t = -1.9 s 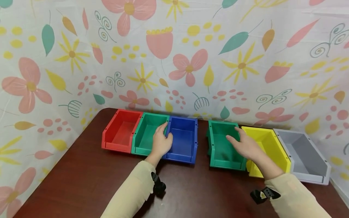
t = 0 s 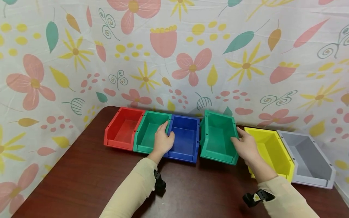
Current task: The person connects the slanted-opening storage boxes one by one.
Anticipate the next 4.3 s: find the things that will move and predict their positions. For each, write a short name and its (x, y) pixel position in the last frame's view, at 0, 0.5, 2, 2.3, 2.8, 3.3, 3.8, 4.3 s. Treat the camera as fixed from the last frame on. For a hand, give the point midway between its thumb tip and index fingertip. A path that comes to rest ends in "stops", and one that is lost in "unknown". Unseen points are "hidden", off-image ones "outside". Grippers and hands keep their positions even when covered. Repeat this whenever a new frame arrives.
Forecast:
right hand: (240, 131) (240, 128) (208, 123) (207, 124) (206, 126) (205, 128) (204, 131) (206, 131)

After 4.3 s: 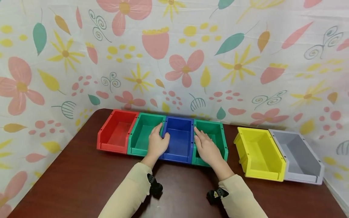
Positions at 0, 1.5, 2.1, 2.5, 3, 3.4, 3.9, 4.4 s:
green storage box: (210, 143) (201, 144) (194, 142) stops
yellow storage box: (260, 153) (259, 153) (250, 152) (231, 148) (232, 145) (232, 142) (232, 140) (230, 140)
red storage box: (117, 131) (109, 131) (103, 131) stops
green storage box: (146, 135) (138, 135) (132, 135) stops
blue storage box: (177, 140) (167, 139) (162, 138) stops
left hand: (171, 127) (193, 138) (187, 137) stops
right hand: (200, 132) (270, 138) (263, 138) (252, 139) (254, 139) (253, 135) (252, 132) (251, 131)

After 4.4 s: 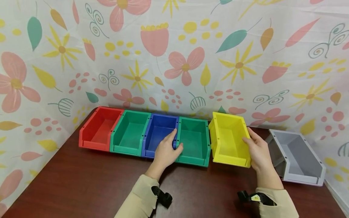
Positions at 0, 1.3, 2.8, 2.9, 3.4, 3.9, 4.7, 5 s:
right hand: (251, 131) (245, 122) (218, 126) (218, 126) (218, 128) (217, 128) stops

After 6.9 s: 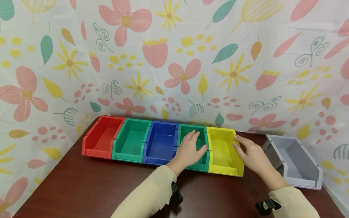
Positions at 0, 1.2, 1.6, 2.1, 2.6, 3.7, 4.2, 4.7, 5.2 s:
green storage box: (193, 148) (189, 146) (184, 146) (177, 145) stops
yellow storage box: (225, 151) (222, 150) (217, 150) (210, 148) stops
gray storage box: (292, 161) (290, 160) (289, 160) (280, 158) (257, 150) (246, 145) stops
red storage box: (103, 137) (101, 136) (97, 135) (92, 134) stops
green storage box: (132, 140) (130, 140) (126, 139) (119, 138) stops
blue storage box: (161, 144) (158, 143) (154, 143) (147, 142) stops
left hand: (208, 138) (214, 138) (208, 136) (201, 135) (201, 138) stops
right hand: (240, 141) (308, 148) (315, 156) (303, 162) (277, 153) (266, 145) (265, 145) (266, 145) (266, 142)

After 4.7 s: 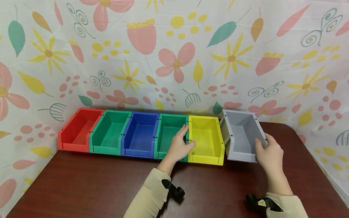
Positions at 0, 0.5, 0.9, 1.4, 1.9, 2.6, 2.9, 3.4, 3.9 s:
gray storage box: (243, 136) (243, 137) (243, 137) (244, 137) (244, 137) (243, 139) (241, 140) (240, 143) (243, 140)
right hand: (266, 136) (267, 133) (241, 126) (233, 122) (230, 121) (227, 119) (226, 122) (225, 124) (228, 122)

